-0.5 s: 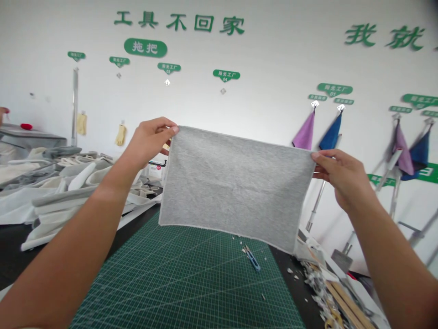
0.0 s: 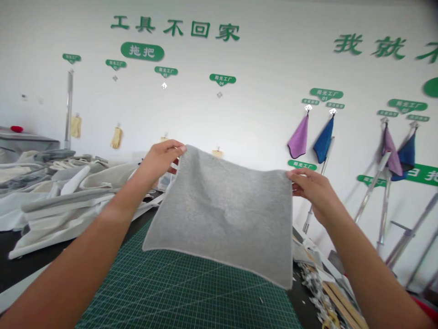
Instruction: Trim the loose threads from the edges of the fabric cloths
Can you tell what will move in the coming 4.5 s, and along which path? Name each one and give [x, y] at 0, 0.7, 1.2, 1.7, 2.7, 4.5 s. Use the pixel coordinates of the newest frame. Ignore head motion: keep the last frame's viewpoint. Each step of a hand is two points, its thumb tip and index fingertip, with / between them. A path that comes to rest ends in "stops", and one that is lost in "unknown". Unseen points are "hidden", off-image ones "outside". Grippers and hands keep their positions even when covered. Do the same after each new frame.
grey fabric cloth: [224, 218] [224, 277] [193, 217] [142, 206] [130, 202] [130, 202]
off-white fabric cloth: hidden [173, 189] [173, 189] [173, 189] [173, 189] [219, 261]
left hand: [189, 151]/[189, 153] [239, 227]/[240, 219] [184, 200]/[192, 190] [137, 222]/[142, 217] [160, 201]/[155, 200] [191, 244]/[201, 235]
right hand: [280, 178]/[284, 180] [239, 215]/[239, 215] [237, 219]/[237, 219] [242, 225]/[242, 223] [223, 247]/[224, 255] [229, 253]/[225, 254]

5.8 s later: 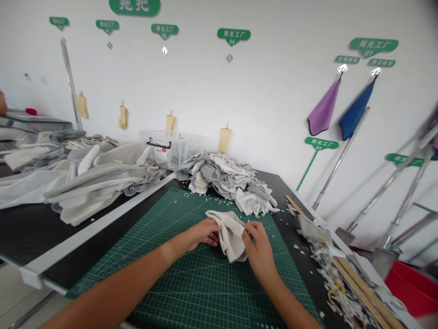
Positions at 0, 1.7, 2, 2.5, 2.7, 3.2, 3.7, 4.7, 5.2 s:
off-white fabric cloth: [231, 234] [250, 241] [244, 242] [238, 240] [241, 230] [270, 242] [216, 265] [218, 272] [213, 271]
blue thread snips: [257, 232] [257, 232] [257, 232] [257, 232] [257, 232] [257, 232] [257, 232] [257, 232] [227, 217]
right hand: [245, 230]/[239, 228] [289, 220]/[286, 222] [283, 220]/[285, 224] [283, 220]/[281, 216] [295, 214]/[292, 209] [356, 219]/[358, 210] [276, 249]/[274, 246] [259, 234]/[263, 237] [225, 218]/[225, 217]

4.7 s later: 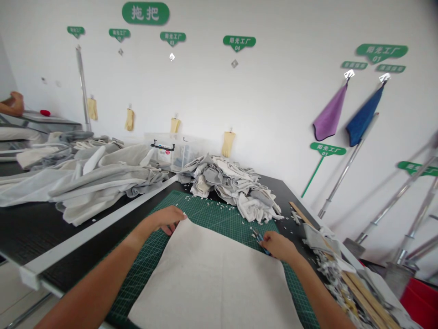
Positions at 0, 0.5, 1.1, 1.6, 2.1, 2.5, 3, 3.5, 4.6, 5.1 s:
off-white fabric cloth: [218, 281] [213, 280] [206, 280] [206, 278] [206, 277] [206, 279] stops
blue thread snips: [261, 241] [228, 224] [200, 212] [203, 210] [206, 210] [202, 211] stops
left hand: [190, 219]/[185, 224] [188, 220]/[193, 215] [196, 215]/[193, 213] [196, 212]/[196, 215] [197, 209]/[197, 215] [197, 208]/[196, 215] [196, 208]/[197, 214] [196, 209]/[195, 217] stops
right hand: [262, 242]/[266, 246] [227, 224]/[227, 224] [196, 214]/[197, 218] [199, 213]/[199, 216] [207, 208]/[203, 213] [204, 210]/[200, 217] [202, 211]/[201, 220] stops

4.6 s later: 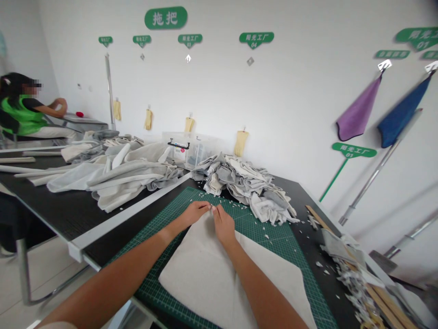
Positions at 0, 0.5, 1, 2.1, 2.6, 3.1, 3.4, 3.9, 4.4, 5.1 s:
off-white fabric cloth: [220, 274] [221, 275] [221, 275] [223, 275] [225, 272] [253, 244] [262, 229] [250, 204] [255, 239] [216, 257]
blue thread snips: [214, 209] [214, 210] [219, 209] [223, 210] [227, 207] [271, 178] [321, 172] outside [298, 195] [247, 202]
left hand: [211, 207]/[208, 214] [211, 207]/[210, 214] [212, 206]/[213, 211] [212, 210]/[210, 210] [214, 218]/[213, 219] [217, 222]/[218, 225] [215, 202]/[220, 201] [202, 162]/[211, 155] [200, 150]/[206, 149] [215, 204]/[213, 206]
right hand: [216, 208]/[214, 215] [216, 208]/[214, 215] [214, 207]/[214, 211] [215, 209]/[214, 210] [218, 204]/[217, 207] [263, 175]/[264, 176] [301, 169]/[301, 171] [358, 165]/[365, 167] unknown

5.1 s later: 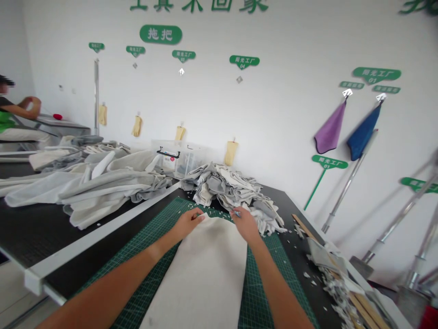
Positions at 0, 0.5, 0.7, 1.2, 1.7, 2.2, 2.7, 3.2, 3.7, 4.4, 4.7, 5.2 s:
off-white fabric cloth: [205, 274] [200, 286] [199, 288] [199, 290] [198, 290] [198, 291] [199, 291] [199, 291] [199, 291] [199, 292] stops
blue thread snips: [237, 213] [217, 227] [217, 227] [216, 228] [216, 225] [211, 224] stops
left hand: [205, 216]/[203, 217] [209, 224]/[207, 225] stops
right hand: [234, 215]/[233, 213] [211, 225]/[209, 227] [212, 226]/[211, 230] stops

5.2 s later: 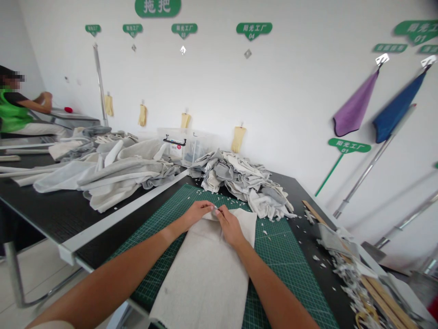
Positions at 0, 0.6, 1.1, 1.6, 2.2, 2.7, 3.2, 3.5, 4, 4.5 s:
blue thread snips: [218, 209] [218, 209] [218, 209] [217, 210] [218, 210] [218, 209] [226, 211] stops

